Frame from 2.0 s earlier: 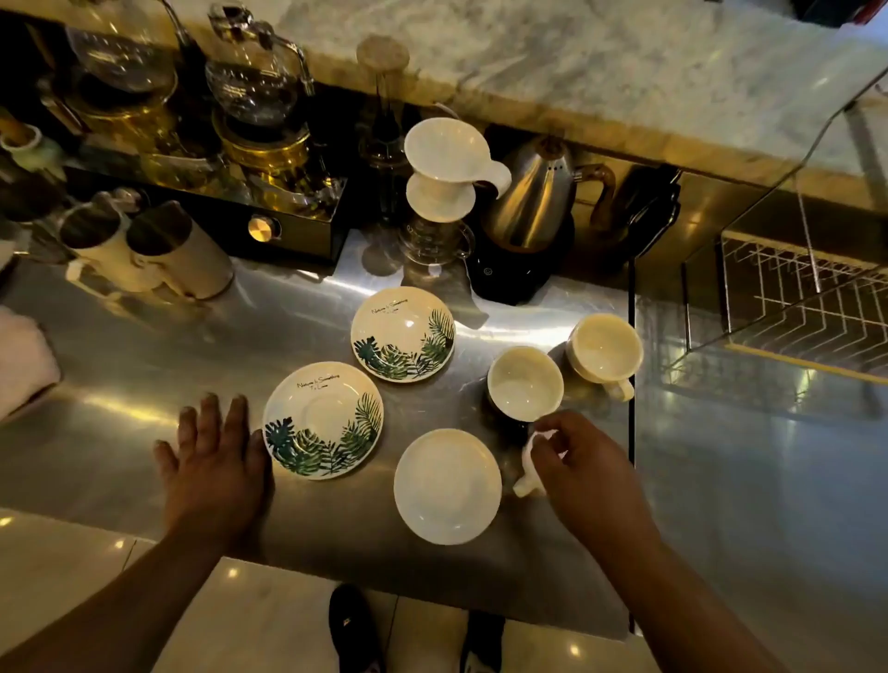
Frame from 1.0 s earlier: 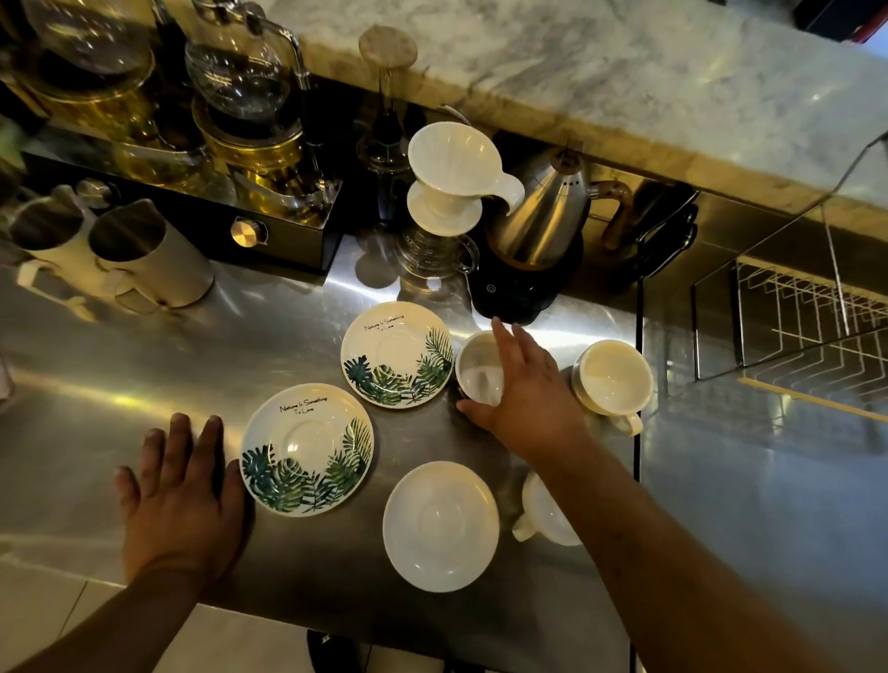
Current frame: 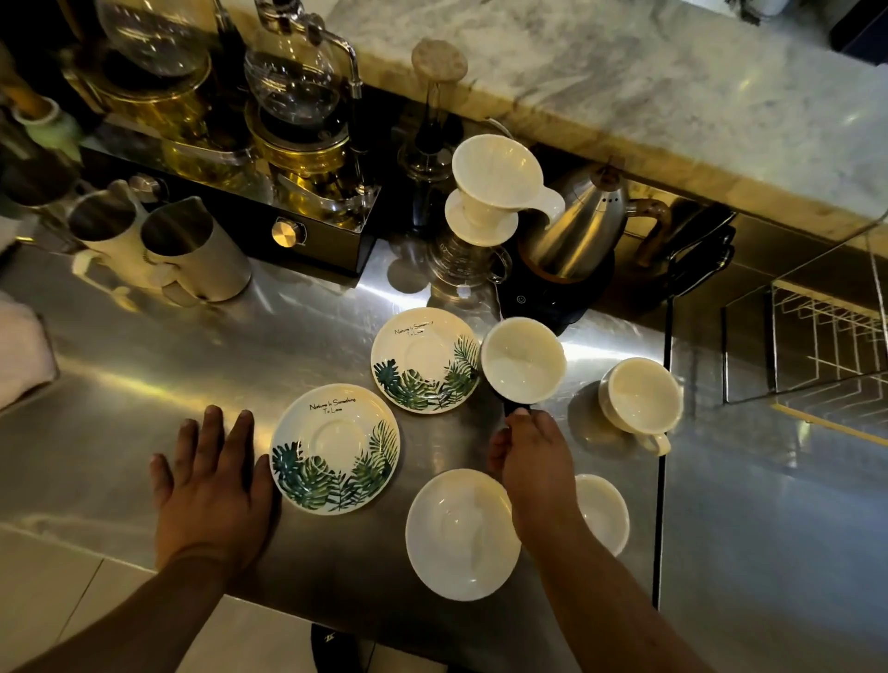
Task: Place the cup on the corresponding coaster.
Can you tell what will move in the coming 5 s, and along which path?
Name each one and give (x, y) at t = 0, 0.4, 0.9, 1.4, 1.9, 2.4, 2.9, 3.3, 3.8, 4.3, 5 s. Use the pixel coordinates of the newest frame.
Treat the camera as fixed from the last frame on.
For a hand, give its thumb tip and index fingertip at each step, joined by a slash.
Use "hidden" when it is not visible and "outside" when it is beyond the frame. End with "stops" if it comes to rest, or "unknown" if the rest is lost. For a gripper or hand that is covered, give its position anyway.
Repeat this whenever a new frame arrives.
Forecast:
dark cup with white interior: (523, 364) (448, 334) (433, 340) stops
small white cup: (599, 515) (599, 515) (599, 515) (599, 515) (599, 515) (599, 515) (599, 515) (599, 515) (599, 515) (570, 512) (478, 543)
right hand: (520, 411)/(498, 424) (458, 381)/(440, 393) (443, 381)/(426, 394) (439, 386)/(426, 396) (453, 379)/(442, 392) (501, 413)/(498, 401) (547, 550)/(537, 561) (553, 558)/(538, 558) (547, 554)/(530, 547) (583, 554)/(560, 563) (519, 565)/(504, 577)

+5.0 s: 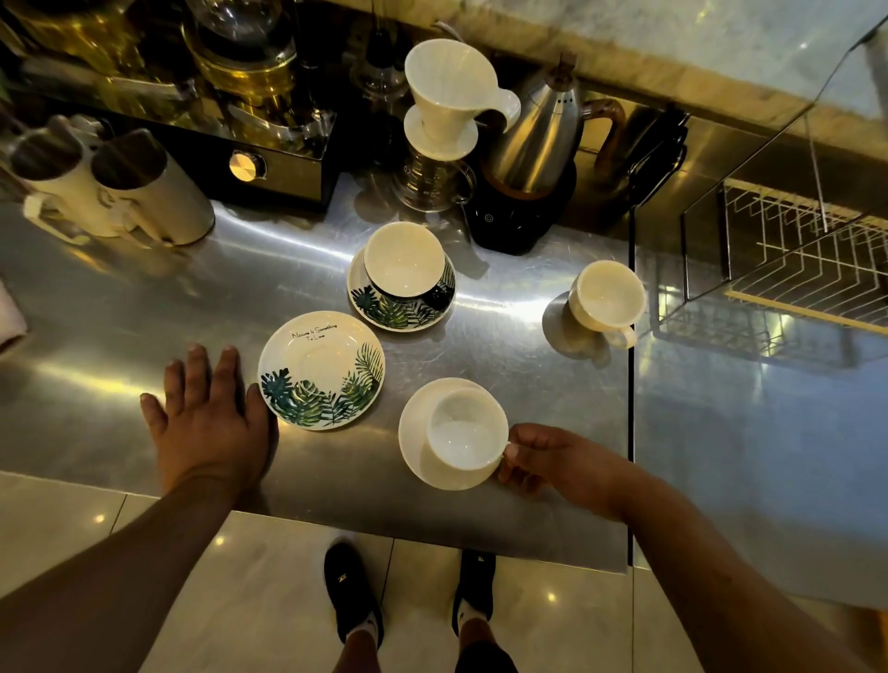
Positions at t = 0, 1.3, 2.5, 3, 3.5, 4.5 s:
large cream cup: (608, 298) (608, 298) (556, 301) (454, 318) (348, 334) (297, 353)
right hand: (506, 447)/(494, 459) (602, 370)/(624, 356) (572, 344)/(559, 348) (501, 346)/(489, 367) (400, 347)/(400, 370) (356, 361)/(358, 374)

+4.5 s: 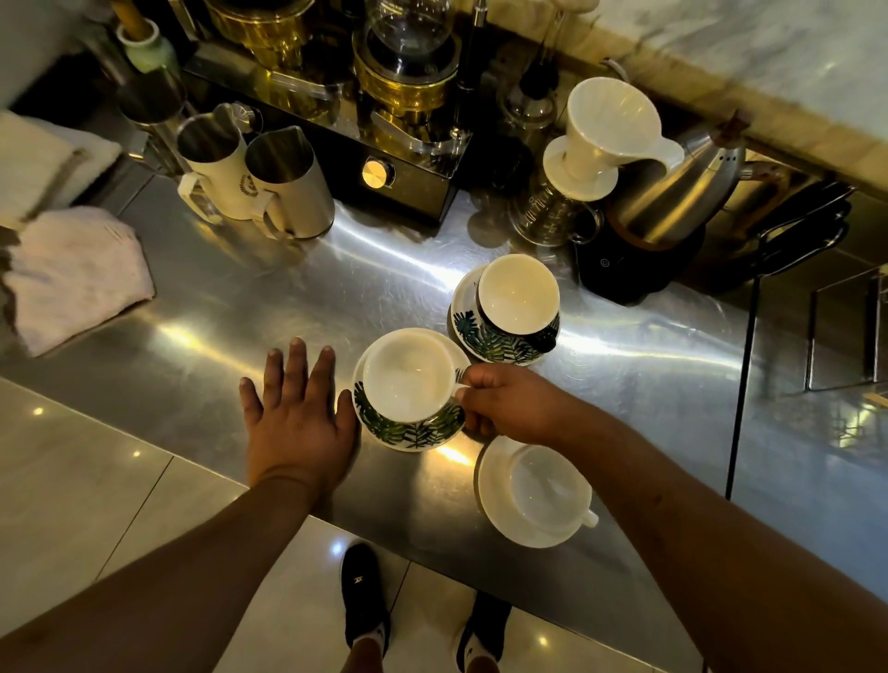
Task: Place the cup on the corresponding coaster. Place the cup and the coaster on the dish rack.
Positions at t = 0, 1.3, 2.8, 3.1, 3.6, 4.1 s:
large cream cup: (409, 377) (411, 388) (411, 376) (400, 372) (437, 363) (876, 538)
larger leaf-pattern saucer: (409, 395) (409, 395) (407, 396) (398, 392) (423, 388) (686, 491)
left hand: (342, 388)/(319, 349) (339, 399)/(320, 350) (379, 364)/(397, 335) (362, 360)/(384, 332) (369, 348)/(397, 310) (610, 454)/(668, 402)
right hand: (457, 392)/(457, 406) (513, 459)/(516, 414) (412, 425)/(440, 409) (404, 424)/(441, 409) (476, 461)/(508, 408) (840, 605)/(859, 550)

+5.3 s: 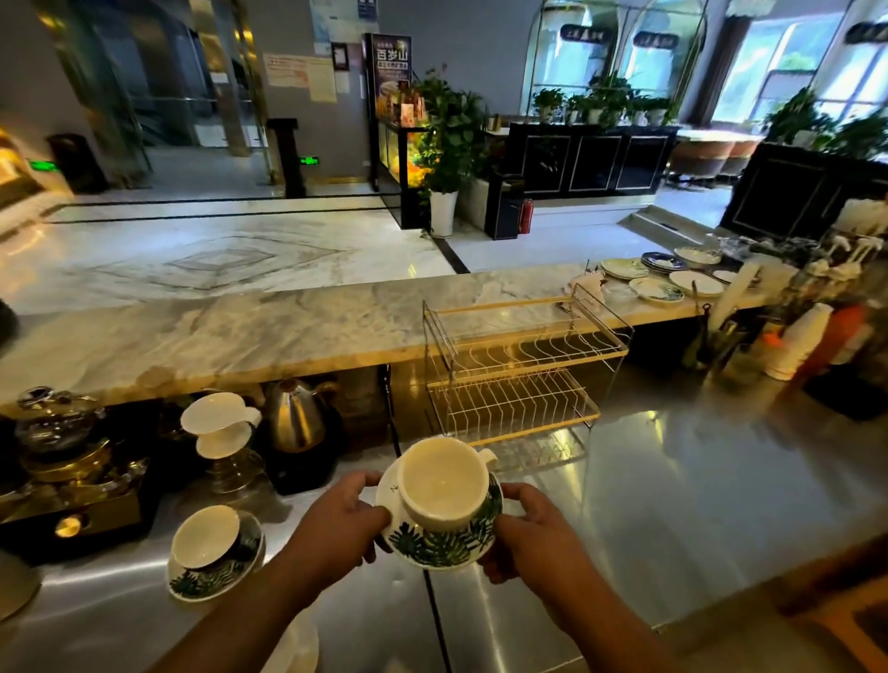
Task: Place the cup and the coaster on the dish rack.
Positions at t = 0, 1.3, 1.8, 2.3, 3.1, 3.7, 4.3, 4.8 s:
large cream cup: (443, 483) (547, 386) (552, 340) (539, 329) (529, 335) (537, 325) (523, 326) (485, 318)
larger leaf-pattern saucer: (438, 515) (541, 411) (550, 362) (538, 349) (528, 354) (536, 344) (522, 343) (486, 334)
left hand: (386, 517)/(390, 484) (517, 403)/(513, 383) (538, 358)/(532, 340) (525, 341)/(513, 326) (518, 344)/(509, 331) (568, 359)/(549, 340) (564, 377)/(542, 365) (530, 344)/(496, 330)
right hand: (491, 516)/(490, 492) (591, 397)/(587, 380) (598, 342)/(593, 330) (581, 325)/(574, 317) (571, 330)/(561, 322) (579, 351)/(565, 325) (563, 363)/(549, 334) (525, 349)/(514, 325)

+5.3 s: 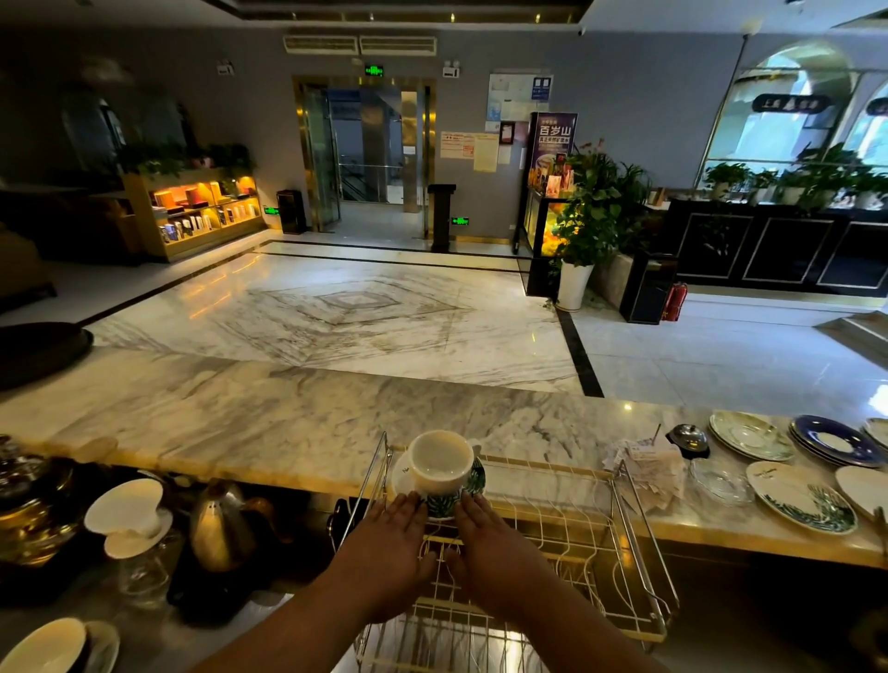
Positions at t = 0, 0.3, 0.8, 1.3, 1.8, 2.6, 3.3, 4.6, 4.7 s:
dark cup with white interior: (47, 651) (47, 651) (47, 651) (47, 651) (47, 651) (47, 651) (40, 666) (112, 579) (135, 575)
smaller leaf-pattern saucer: (94, 652) (94, 652) (94, 652) (94, 652) (94, 652) (94, 652) outside (134, 616) (159, 611)
left hand: (436, 546)/(423, 496) (443, 550)/(429, 498) (399, 610)/(388, 600) outside outside outside outside (35, 636)/(44, 603) (52, 635)/(68, 599)
right hand: (444, 547)/(458, 496) (444, 551)/(453, 497) (430, 627)/(441, 613) outside outside outside/(87, 671) (95, 652)/(98, 639) (189, 588)/(187, 564) (211, 587)/(209, 563)

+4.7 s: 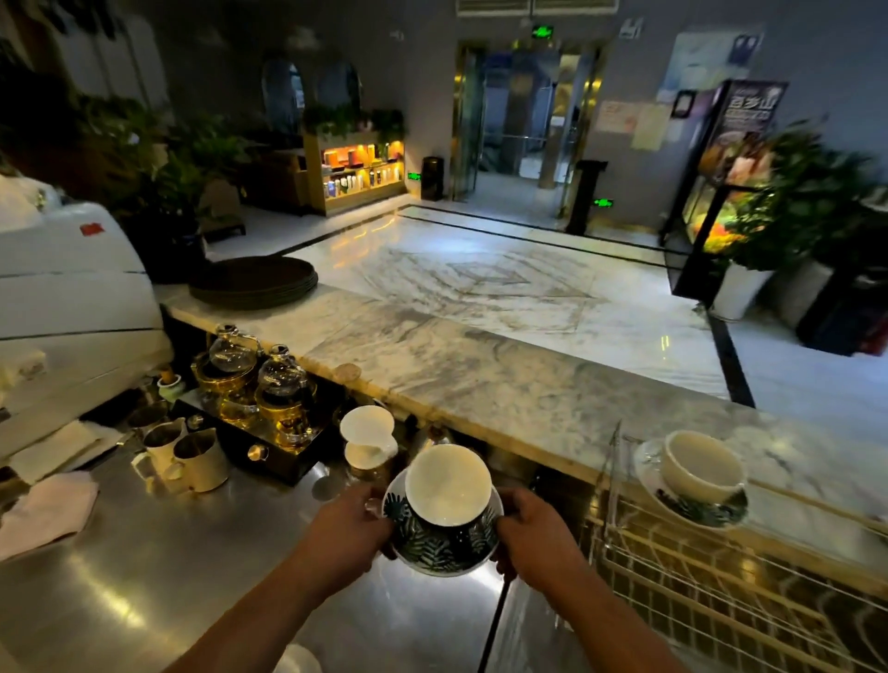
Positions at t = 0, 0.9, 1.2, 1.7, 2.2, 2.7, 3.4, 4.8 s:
dark cup with white interior: (447, 495) (748, 577) (840, 605) (871, 604) (863, 581) (845, 578) (874, 585) (887, 579)
smaller leaf-pattern saucer: (443, 529) (731, 615) (821, 646) (850, 640) (844, 614) (827, 609) (853, 616) (863, 607)
left hand: (392, 525)/(396, 498) (670, 594)/(679, 571) (752, 618)/(758, 593) (789, 617)/(786, 575) (801, 588)/(801, 565) (780, 591)/(777, 559) (812, 604)/(801, 567) outside/(816, 599)
right hand: (502, 525)/(491, 502) (832, 643)/(805, 604) outside outside outside outside outside outside/(858, 634)

